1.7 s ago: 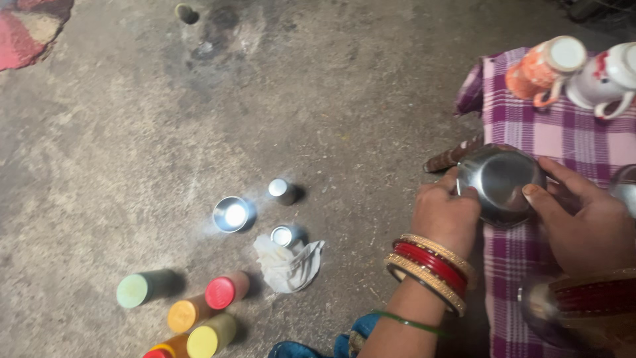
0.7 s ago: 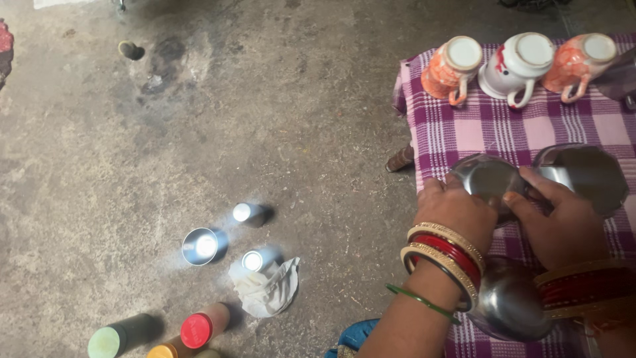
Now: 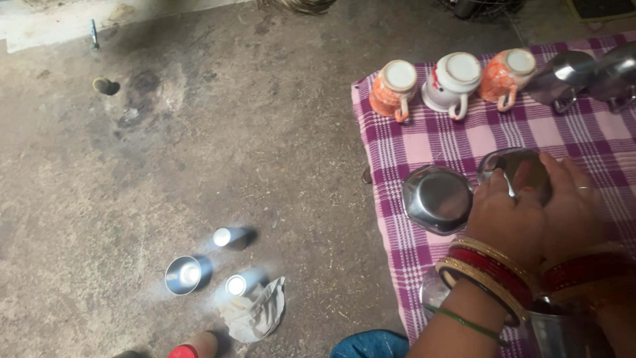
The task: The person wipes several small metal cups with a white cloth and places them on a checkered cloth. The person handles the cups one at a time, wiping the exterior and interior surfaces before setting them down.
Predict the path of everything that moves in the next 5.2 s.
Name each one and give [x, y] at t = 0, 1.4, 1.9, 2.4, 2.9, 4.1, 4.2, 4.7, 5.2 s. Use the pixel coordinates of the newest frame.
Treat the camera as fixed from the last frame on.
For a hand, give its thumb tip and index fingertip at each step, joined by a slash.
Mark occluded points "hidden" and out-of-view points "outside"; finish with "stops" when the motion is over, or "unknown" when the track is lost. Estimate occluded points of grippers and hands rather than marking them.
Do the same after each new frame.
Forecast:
larger faceted steel bowl: [516, 175] [492, 162] [379, 168] [302, 196] [255, 224] [237, 280] [236, 283] [237, 302] [227, 331]
left hand: [525, 186]/[498, 169] [469, 167]/[448, 150] [337, 180]/[333, 168] [266, 212]/[270, 202] [230, 243]/[236, 233] [229, 297]/[233, 288] [230, 301]/[234, 291] [236, 310]/[240, 306] [226, 337]/[229, 332]
right hand: [518, 198]/[546, 155] [470, 192]/[541, 119] [369, 199]/[415, 121] [308, 221]/[333, 156] [264, 243]/[275, 187] [245, 297]/[242, 252] [241, 302]/[239, 257] [246, 320]/[236, 277] [267, 312]/[258, 290]

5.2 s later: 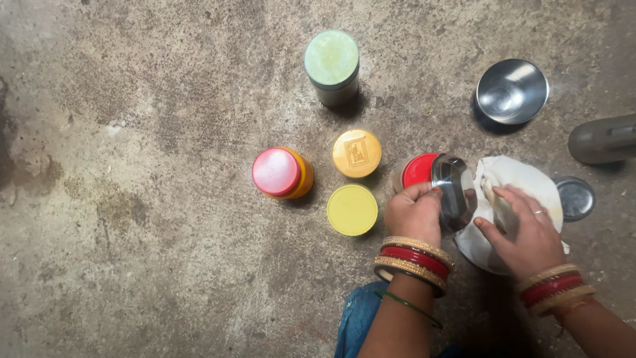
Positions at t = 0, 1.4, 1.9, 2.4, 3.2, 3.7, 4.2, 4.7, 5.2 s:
larger faceted steel bowl: [453, 192] outside outside hidden hidden outside outside outside outside
white cloth: [515, 204] outside outside outside outside outside outside outside outside
left hand: [436, 191]/[439, 188] [618, 161]/[612, 156] outside outside outside [635, 167]/[620, 163] outside/[606, 130] outside outside
right hand: [476, 223]/[499, 187] outside outside outside outside outside outside outside outside

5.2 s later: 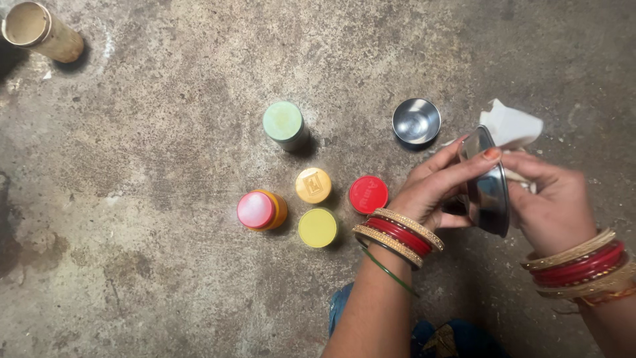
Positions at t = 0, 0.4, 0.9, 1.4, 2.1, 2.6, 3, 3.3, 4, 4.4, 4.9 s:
larger faceted steel bowl: [485, 182] [466, 187] [460, 187] [460, 189] outside outside outside outside outside outside outside
white cloth: [512, 139] [501, 182] [496, 178] [414, 207] stops
left hand: [490, 156]/[475, 136] [469, 162]/[465, 146] [465, 160]/[442, 151] [477, 140]/[426, 152] outside/[575, 151] outside outside outside unknown
right hand: [499, 180]/[492, 160] [489, 229]/[479, 211] [484, 206]/[477, 186] [497, 207]/[491, 184] outside outside outside outside outside outside outside

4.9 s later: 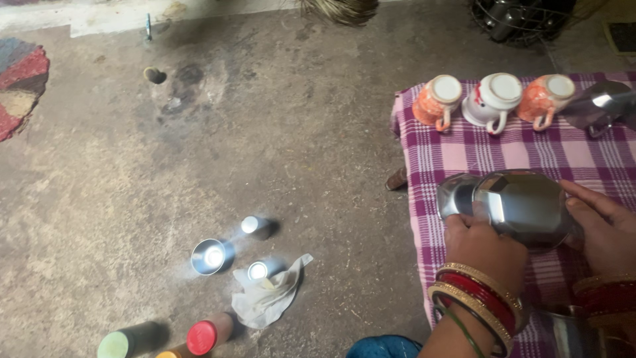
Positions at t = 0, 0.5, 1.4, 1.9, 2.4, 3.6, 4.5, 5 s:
larger faceted steel bowl: [522, 208] [564, 215] [548, 203] [541, 206] [565, 209] [564, 195] stops
round steel bowl: hidden hidden outside outside outside outside outside [618, 191]
left hand: [505, 246]/[475, 209] [556, 248]/[526, 237] [544, 234]/[528, 238] [536, 254]/[507, 220] [564, 257]/[522, 224] outside outside/[633, 210] [589, 193]/[559, 180]
right hand: [571, 200]/[561, 186] [603, 212]/[597, 199] [560, 212]/[573, 198] [548, 212]/[561, 194] [582, 217]/[583, 201] outside outside [579, 207]/outside

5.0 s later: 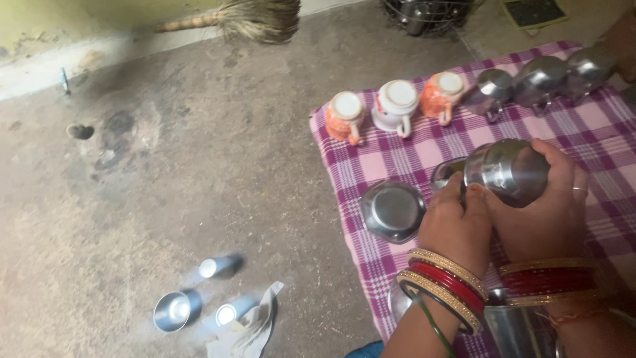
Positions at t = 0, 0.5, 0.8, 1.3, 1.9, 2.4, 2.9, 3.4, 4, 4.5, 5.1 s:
round steel bowl: [505, 173] [414, 174] [354, 183] [276, 201] [246, 218] [231, 240] [228, 264] [237, 290] [228, 317] stops
white cloth: [246, 329] [246, 329] [246, 329] [246, 329] [246, 329] [246, 329] [246, 329] [246, 329] [261, 300] [274, 297] [229, 301]
left hand: [474, 183]/[455, 172] [379, 195]/[377, 180] [317, 207]/[318, 193] [245, 228]/[251, 216] [219, 243]/[224, 234] [209, 265]/[221, 258] [213, 284]/[228, 286] [224, 301]/[240, 305] [224, 324]/[239, 331] [226, 323]/[242, 329] [221, 320]/[236, 328]
right hand: [477, 193]/[540, 146] [396, 200]/[437, 146] [340, 208]/[367, 151] [267, 224]/[282, 168] [244, 240]/[252, 184] [231, 264]/[232, 209] [228, 277]/[224, 243] [241, 274]/[236, 269] [267, 304]/[252, 281] [276, 290]/[271, 289] [240, 282]/[237, 277]

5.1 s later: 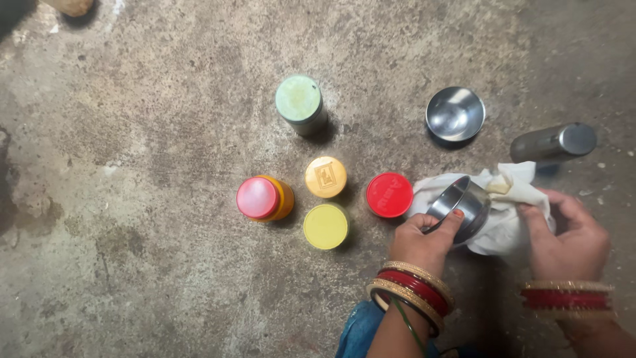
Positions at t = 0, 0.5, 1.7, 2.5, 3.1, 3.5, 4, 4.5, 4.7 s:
round steel bowl: [460, 210] [540, 211] outside outside outside outside outside outside outside
white cloth: [499, 211] [597, 180] outside outside [607, 291] outside [604, 288] outside outside
left hand: [460, 212]/[447, 234] [555, 207]/[530, 239] outside outside/[597, 214] outside/[601, 243] outside/[612, 230] outside/[607, 246] outside/[584, 206] outside/[606, 234]
right hand: [524, 205]/[530, 195] [617, 193]/[621, 168] outside outside outside/[623, 158] outside outside/[614, 168] outside outside

